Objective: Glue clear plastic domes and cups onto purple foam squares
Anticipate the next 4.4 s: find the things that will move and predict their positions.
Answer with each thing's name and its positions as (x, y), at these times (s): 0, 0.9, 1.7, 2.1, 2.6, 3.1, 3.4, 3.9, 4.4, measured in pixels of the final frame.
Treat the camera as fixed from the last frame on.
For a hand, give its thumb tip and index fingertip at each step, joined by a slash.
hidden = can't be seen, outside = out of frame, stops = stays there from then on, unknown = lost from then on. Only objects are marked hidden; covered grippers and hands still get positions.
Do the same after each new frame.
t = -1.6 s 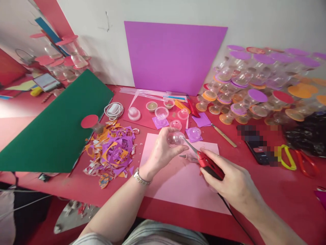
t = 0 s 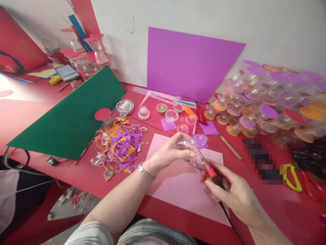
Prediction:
red-handled snips: (210, 171) (218, 173) (214, 171) (216, 168) (220, 168) (217, 167) (213, 166) (199, 163) (195, 151)
clear plastic dome: (186, 146) (186, 152) (186, 151) (186, 150) (186, 149) (187, 152) (185, 154) (168, 150) (166, 150)
left hand: (201, 156)/(190, 143) (197, 168)/(191, 151) (196, 166)/(191, 150) (196, 163)/(186, 146) (195, 154)/(190, 146) (197, 155)/(191, 154) (194, 153)/(188, 152) (171, 161)/(173, 148) (162, 167)/(173, 145)
right hand: (206, 177)/(201, 161) (222, 177)/(212, 160) (218, 174)/(209, 157) (218, 172)/(210, 155) (223, 171)/(215, 155) (221, 169)/(213, 154) (218, 170)/(209, 152) (205, 167)/(195, 149) (201, 154)/(187, 135)

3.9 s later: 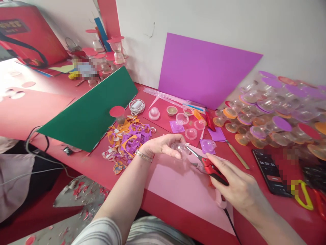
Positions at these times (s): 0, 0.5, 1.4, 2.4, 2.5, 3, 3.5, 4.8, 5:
red-handled snips: (209, 167) (210, 153) (180, 134) (262, 177) (270, 193) (258, 194) (251, 198) (283, 228) (285, 231)
clear plastic dome: (179, 150) (183, 150) (198, 172) (188, 160) (183, 152) (178, 147) hidden (176, 147) (176, 147)
left hand: (184, 161)/(183, 150) (176, 166)/(184, 147) (190, 189)/(202, 178) (188, 163)/(195, 153) (183, 154)/(191, 145) (189, 150)/(191, 139) (250, 171)/(231, 170) (143, 136)/(145, 139) (151, 135)/(152, 135)
right hand: (214, 171)/(206, 153) (214, 158)/(203, 138) (187, 132)/(175, 124) (260, 180)/(262, 158) (269, 195)/(273, 173) (261, 198)/(268, 176) (257, 201)/(262, 176) (280, 227)/(291, 217) (271, 219)/(269, 208)

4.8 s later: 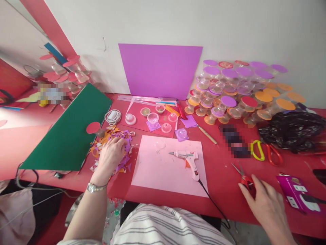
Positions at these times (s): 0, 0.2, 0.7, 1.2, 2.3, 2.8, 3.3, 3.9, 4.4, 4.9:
pink hot glue gun: (190, 160) (190, 160) (190, 160) (189, 158) (227, 159) (227, 161) (209, 159) (206, 160) (204, 159) (208, 159)
clear plastic dome: (160, 145) (160, 145) (160, 145) (160, 145) (160, 145) (160, 145) (160, 145) (160, 145) (158, 165) (166, 160)
clear plastic dome: (173, 118) (173, 118) (173, 118) hidden (182, 133) (176, 160) (156, 148) (145, 131) (141, 131) (141, 131)
purple foam square with clear dome: (182, 135) (182, 135) (182, 135) (182, 135) (184, 134) (180, 156) (167, 157) stops
left hand: (121, 145)/(125, 146) (128, 142)/(130, 142) (169, 121)/(171, 118) (174, 115)/(176, 116) (188, 141)/(186, 131) (182, 173)/(185, 156) (162, 159)/(162, 145) (150, 137)/(148, 129) (161, 179)/(163, 161) (170, 174)/(171, 157)
right hand: (241, 182)/(248, 172) (230, 178)/(231, 171) (194, 173)/(197, 172) (194, 172)/(194, 170) (227, 169)/(218, 170) (226, 171)/(219, 171) (210, 169)/(204, 167) (208, 172)/(204, 169) (206, 169)/(201, 168) (209, 175)/(207, 176)

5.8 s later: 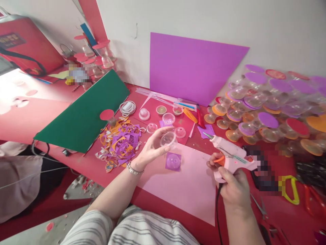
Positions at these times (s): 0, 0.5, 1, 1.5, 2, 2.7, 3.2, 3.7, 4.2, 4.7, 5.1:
pink hot glue gun: (230, 154) (220, 161) (208, 171) (205, 172) (206, 171) stops
clear plastic dome: (168, 139) (170, 140) (175, 143) (176, 143) (177, 144) (178, 144) stops
left hand: (171, 148)/(171, 129) (165, 134)/(172, 132) (169, 136)/(177, 138) (167, 136)/(177, 138) (167, 137)/(177, 138) (167, 137)/(178, 139) (167, 137)/(178, 139) (167, 138)/(178, 139) (167, 138)/(178, 139) (168, 139)/(179, 141) (170, 140)/(179, 141)
right hand: (218, 165)/(217, 157) (210, 175)/(208, 166) (197, 182)/(194, 173) (196, 181)/(192, 176) (195, 181)/(192, 177) (197, 180)/(193, 177) (197, 180)/(194, 176) (197, 183)/(196, 175) (196, 181)/(196, 174) (196, 181)/(195, 175) (197, 182)/(196, 177)

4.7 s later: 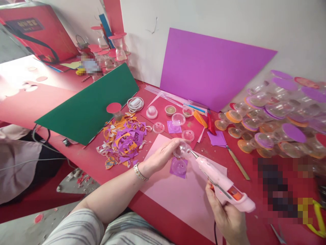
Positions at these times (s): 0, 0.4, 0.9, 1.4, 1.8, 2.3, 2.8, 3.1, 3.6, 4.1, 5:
right hand: (206, 192)/(204, 184) (206, 193)/(204, 186) (205, 191)/(203, 186) (206, 192)/(203, 186) (206, 192)/(202, 183) (206, 194)/(203, 190) (207, 192)/(203, 181) (205, 192)/(202, 183) (208, 190)/(204, 184) (206, 190)/(203, 186) (207, 194)/(205, 191)

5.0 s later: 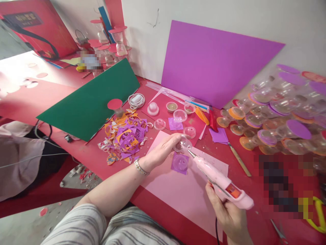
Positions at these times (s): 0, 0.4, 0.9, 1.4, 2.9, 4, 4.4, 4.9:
right hand: (208, 189)/(206, 186) (207, 189)/(205, 187) (208, 189)/(204, 180) (208, 187)/(205, 185) (209, 186)/(206, 182) (207, 184)/(206, 179) stops

